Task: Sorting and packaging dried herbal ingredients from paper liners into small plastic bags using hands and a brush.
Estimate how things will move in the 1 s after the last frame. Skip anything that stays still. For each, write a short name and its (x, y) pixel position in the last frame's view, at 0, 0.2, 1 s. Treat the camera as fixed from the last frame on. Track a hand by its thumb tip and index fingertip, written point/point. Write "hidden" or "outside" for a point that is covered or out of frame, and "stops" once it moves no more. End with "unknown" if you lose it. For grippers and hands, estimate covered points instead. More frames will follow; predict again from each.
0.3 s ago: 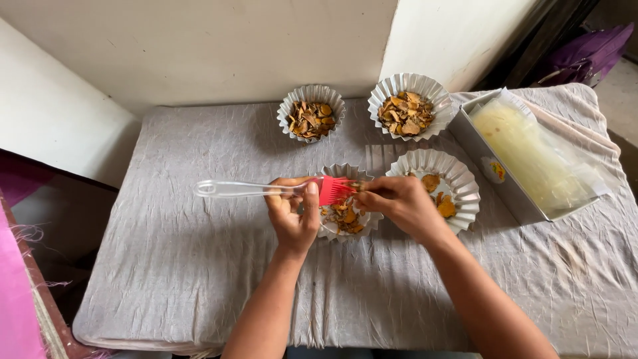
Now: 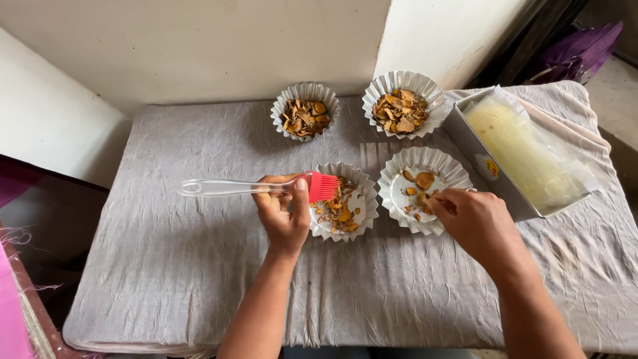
red silicone brush with clear handle: (259, 187) (255, 190) (278, 190)
right hand: (427, 205)/(433, 203) (358, 201)/(357, 185) (343, 189)/(342, 175)

